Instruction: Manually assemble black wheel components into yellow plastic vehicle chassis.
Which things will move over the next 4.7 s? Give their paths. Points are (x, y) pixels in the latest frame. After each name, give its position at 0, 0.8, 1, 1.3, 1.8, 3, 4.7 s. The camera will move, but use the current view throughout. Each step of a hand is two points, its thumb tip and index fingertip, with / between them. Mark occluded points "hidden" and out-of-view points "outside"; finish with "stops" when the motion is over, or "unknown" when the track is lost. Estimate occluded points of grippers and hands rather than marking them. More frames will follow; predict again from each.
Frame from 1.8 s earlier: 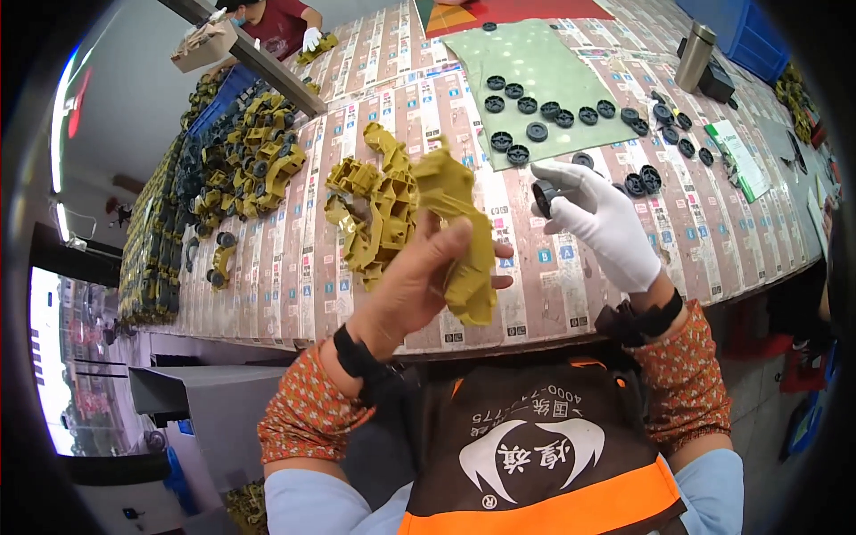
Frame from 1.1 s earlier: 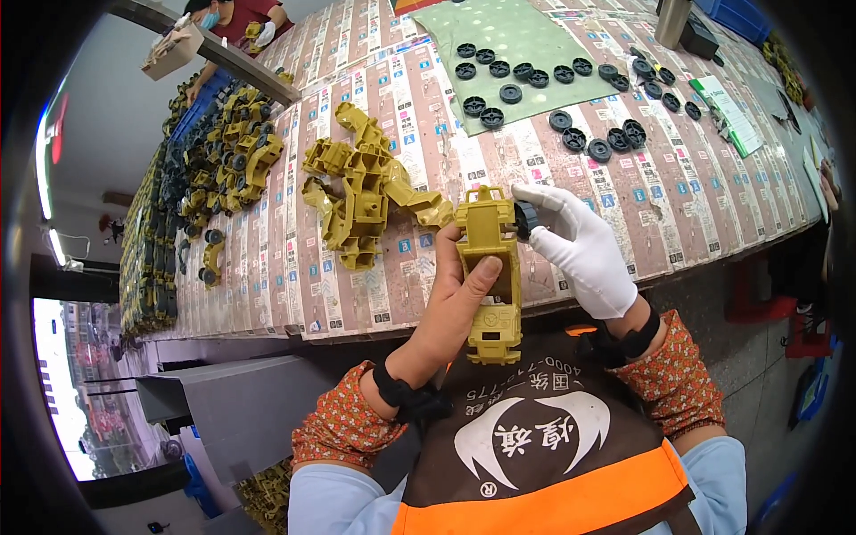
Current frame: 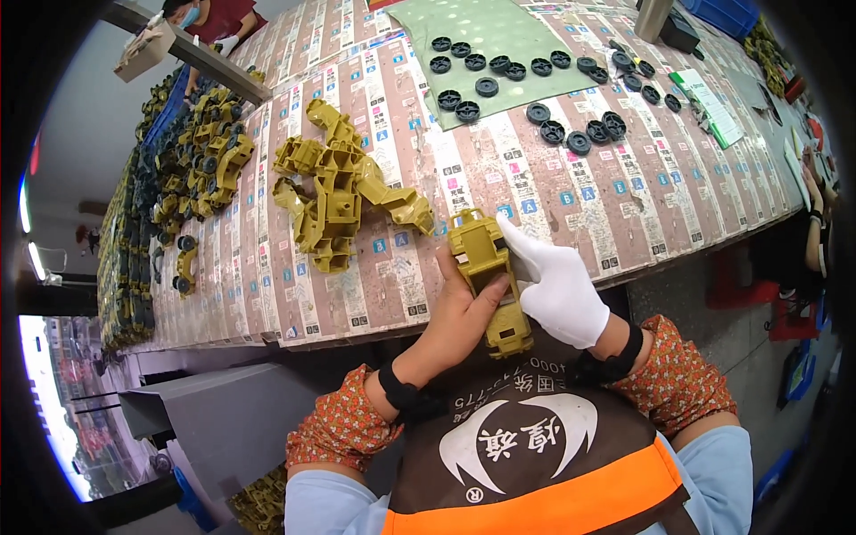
yellow plastic vehicle chassis: (491, 282) (428, 226) (422, 222) (430, 225) (426, 229) (506, 222) (490, 261)
black plastic wheel: (503, 241) (422, 171) (410, 168) (422, 168) (418, 173) (538, 269) hidden
black plastic wheel: (552, 132) (538, 137) (494, 229) (499, 245) (494, 256) (454, 206) (468, 203)
black plastic wheel: (578, 142) (578, 142) (578, 142) (578, 142) (578, 142) (578, 142) (506, 202)
left hand: (501, 278)/(470, 235) (435, 216)/(426, 193) (430, 209)/(420, 190) (450, 216)/(419, 189) (453, 224)/(399, 192) (449, 220)/(450, 170) (504, 222)/(470, 179)
right hand: (530, 285)/(499, 217) (539, 140)/(548, 127) (500, 222)/(501, 199) (506, 260)/(499, 229) (518, 296)/(494, 247) (563, 239)/(555, 236) (541, 156)/(529, 149)

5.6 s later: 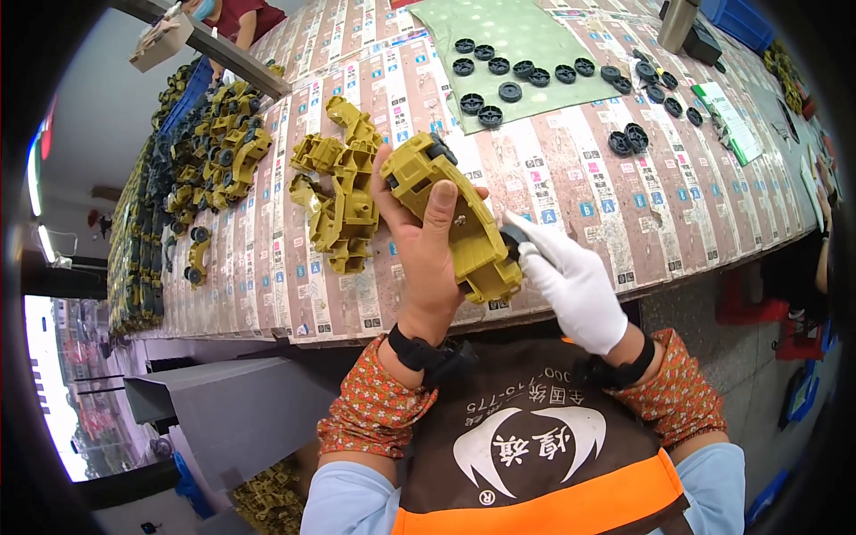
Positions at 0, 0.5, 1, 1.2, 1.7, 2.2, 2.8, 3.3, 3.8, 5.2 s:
yellow plastic vehicle chassis: (455, 218) (428, 237) (200, 130) (203, 133) hidden hidden hidden hidden hidden hidden
yellow plastic vehicle chassis: (353, 124) (353, 124) (353, 124) (353, 124) (369, 137) (326, 42) (497, 226) (527, 262) (541, 286) (493, 247)
black plastic wheel: (392, 182) (366, 204) hidden hidden hidden hidden hidden hidden hidden hidden
black plastic wheel: (443, 150) (416, 174) hidden hidden hidden hidden hidden hidden hidden hidden
black plastic wheel: (515, 239) (484, 278) hidden hidden hidden hidden hidden hidden hidden hidden
black plastic wheel: (638, 139) (638, 139) (638, 139) (638, 139) (638, 139) (638, 139) (636, 181) (626, 203) (581, 231) (498, 192)
left hand: (446, 181)/(395, 149) (410, 205)/(361, 176) (199, 141)/(191, 135) (175, 149)/(184, 155) (382, 113)/(353, 115) (363, 51)/(342, 41) (515, 223)/(522, 190) (513, 226)/(536, 225) (550, 250)/(543, 224) (480, 218)/(489, 207)
right hand: (526, 259)/(510, 223) (510, 305)/(475, 251) (595, 264)/(571, 243) (607, 261)/(587, 240) (579, 276)/(557, 256) (660, 158)/(655, 145) (636, 186)/(642, 177) (620, 214)/(618, 185) (578, 249)/(576, 208) (603, 131)/(601, 129)

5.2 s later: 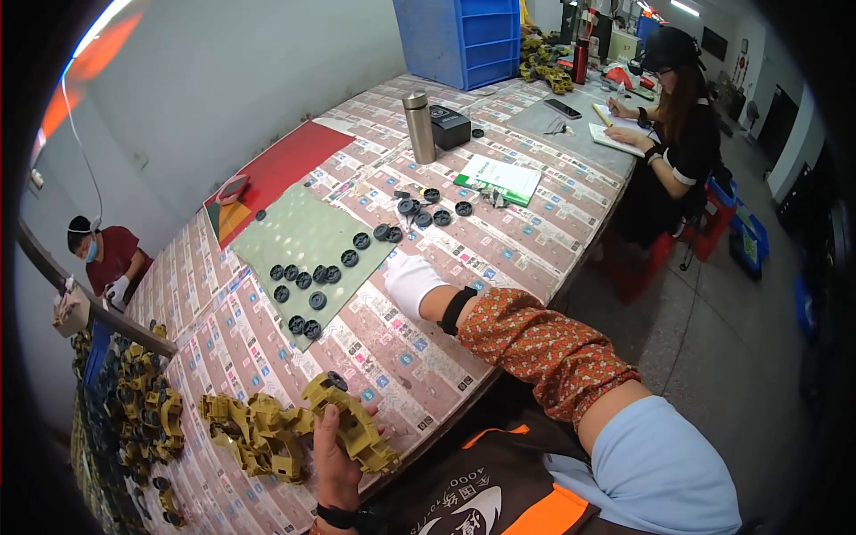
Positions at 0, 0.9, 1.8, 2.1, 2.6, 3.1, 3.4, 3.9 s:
yellow plastic vehicle chassis: (350, 423) (358, 434) (345, 433) (333, 431) (338, 419) (354, 416) (381, 435) (350, 432)
black plastic wheel: (337, 383) (341, 395) (323, 389) (309, 388) (316, 375) (380, 439) (392, 463) (391, 468)
black plastic wheel: hidden hidden (386, 432) (384, 427) (376, 425) (352, 428) (338, 429) (315, 431)
black plastic wheel: (413, 270) (413, 270) (413, 270) (413, 270) (413, 270) (422, 264) (355, 380) (375, 413)
left hand: (331, 408)/(339, 395) (331, 420)/(350, 409) (321, 415)/(329, 400) (314, 417)/(308, 400) (318, 406)/(317, 389) (339, 407)/(340, 386) (347, 408)/(371, 393) (333, 424)/(337, 401)
right hand: (398, 280)/(397, 279) (436, 372)/(429, 367) (398, 436)/(382, 415) (410, 441)/(387, 408) (403, 404)/(381, 404) (423, 262)/(429, 256) (360, 392)/(354, 373) (377, 416)/(377, 401)

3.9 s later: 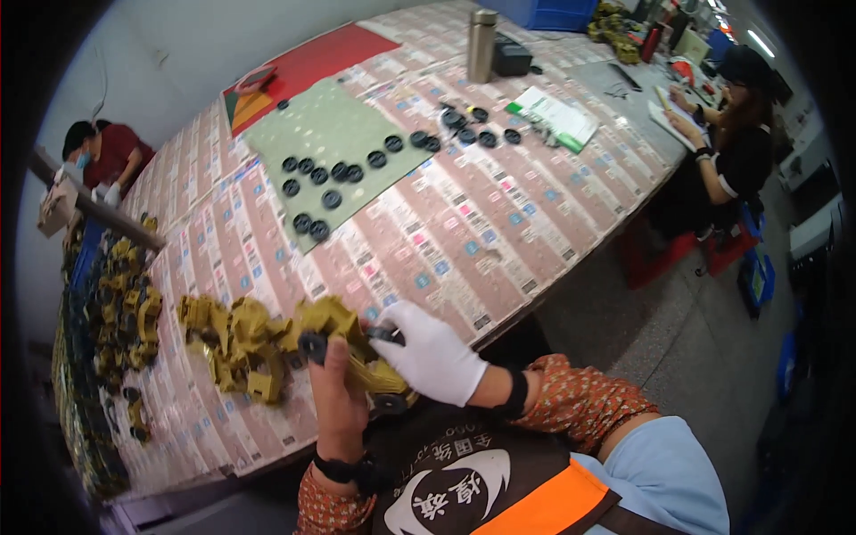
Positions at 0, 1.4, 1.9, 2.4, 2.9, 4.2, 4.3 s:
yellow plastic vehicle chassis: (353, 353) (379, 367) (384, 369) (391, 366) (378, 368) (304, 338) (303, 339)
black plastic wheel: (313, 346) hidden hidden (358, 351) (344, 356) (252, 343) (252, 342)
black plastic wheel: (385, 334) (383, 321) (390, 317) (396, 332) (377, 338) (274, 304) (274, 304)
black plastic wheel: (320, 230) (320, 230) (320, 230) (320, 230) (320, 230) (359, 338) (360, 341)
left hand: (335, 341)/(343, 312) (363, 349)/(350, 326) (368, 355)/(354, 327) (393, 357)/(346, 318) (382, 363)/(333, 322) (288, 329)/(286, 313) (289, 329)/(287, 313)
right hand: (386, 339)/(390, 320) (393, 330)/(391, 320) (395, 329)/(401, 321) (402, 341)/(397, 325) (391, 346)/(381, 333) (379, 345)/(356, 324) (379, 348)/(353, 325)

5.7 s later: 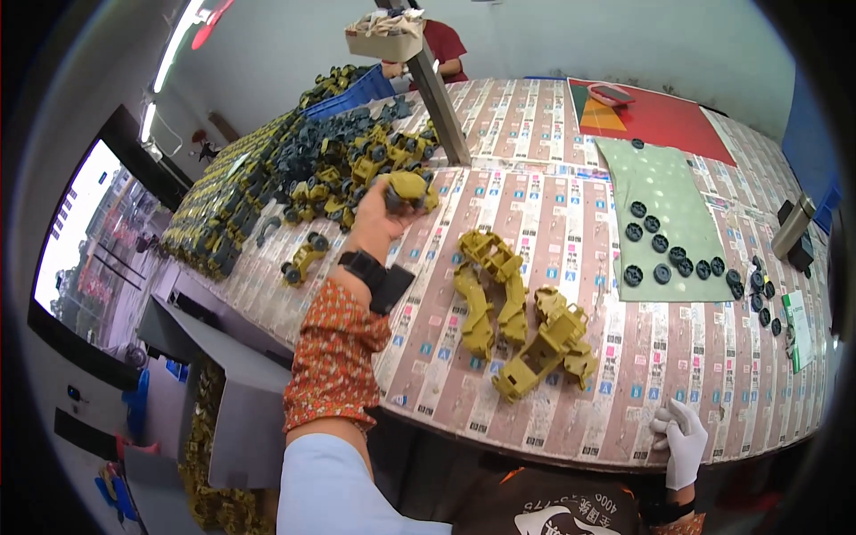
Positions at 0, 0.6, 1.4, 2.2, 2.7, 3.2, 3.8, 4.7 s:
yellow plastic vehicle chassis: (408, 194) (429, 173) hidden hidden hidden hidden hidden hidden
yellow plastic vehicle chassis: (575, 350) (575, 350) (575, 350) (575, 350) (575, 350) (563, 281) (643, 393) (652, 378)
black plastic wheel: (776, 326) (776, 326) (776, 326) (776, 326) (776, 326) (776, 326) (758, 345) (705, 400)
left hand: (384, 177)/(402, 178) (403, 146)/(412, 150) (686, 441)/(693, 430) (668, 477)/(672, 470) (573, 371)/(600, 349) (549, 303)/(551, 282) (595, 434)/(617, 422) (662, 373)/(645, 327)
right hand: (672, 424)/(674, 401) (693, 394)/(682, 381) (701, 367)/(688, 348) (718, 384)/(737, 348) (707, 385)/(720, 352) (780, 332)/(783, 323) (758, 345)/(759, 341) (696, 405)/(701, 381)

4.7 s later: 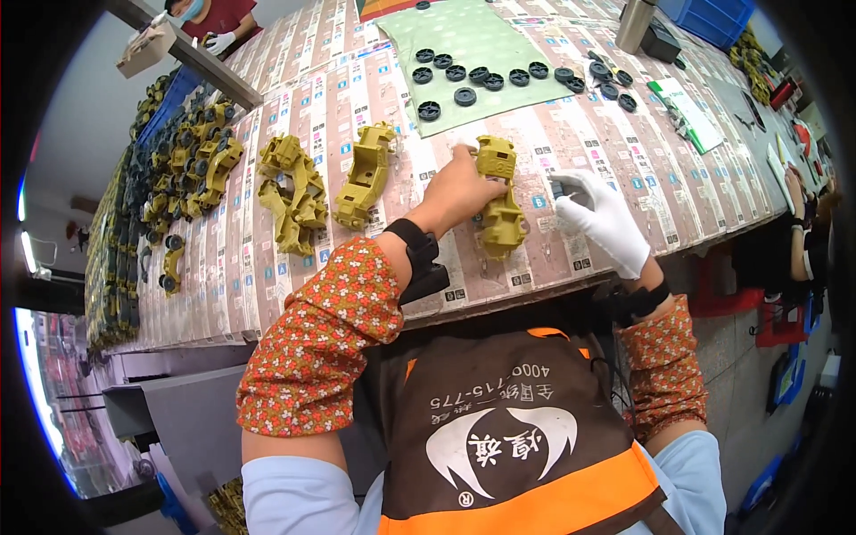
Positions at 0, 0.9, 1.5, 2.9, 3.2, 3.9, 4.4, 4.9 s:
yellow plastic vehicle chassis: (498, 197) (466, 323) (480, 299) (557, 253) (549, 258) (523, 241) (508, 252) (512, 254)
black plastic wheel: (564, 190) (501, 300) (525, 242) (617, 176) (598, 173) (564, 153) (544, 171) (548, 179)
left hand: (503, 186)/(465, 153) (480, 268)/(496, 248) (480, 279)/(469, 244) (541, 238)/(524, 225) (523, 234)/(529, 238) (507, 222)/(525, 237) (504, 233)/(505, 230) (517, 247)/(498, 217)
right hand: (559, 201)/(554, 176) (533, 262)/(527, 219) (516, 271)/(504, 216) (574, 220)/(557, 186) (561, 225)/(551, 185) (556, 196)/(525, 183) (539, 211)/(522, 192) (554, 239)/(530, 194)

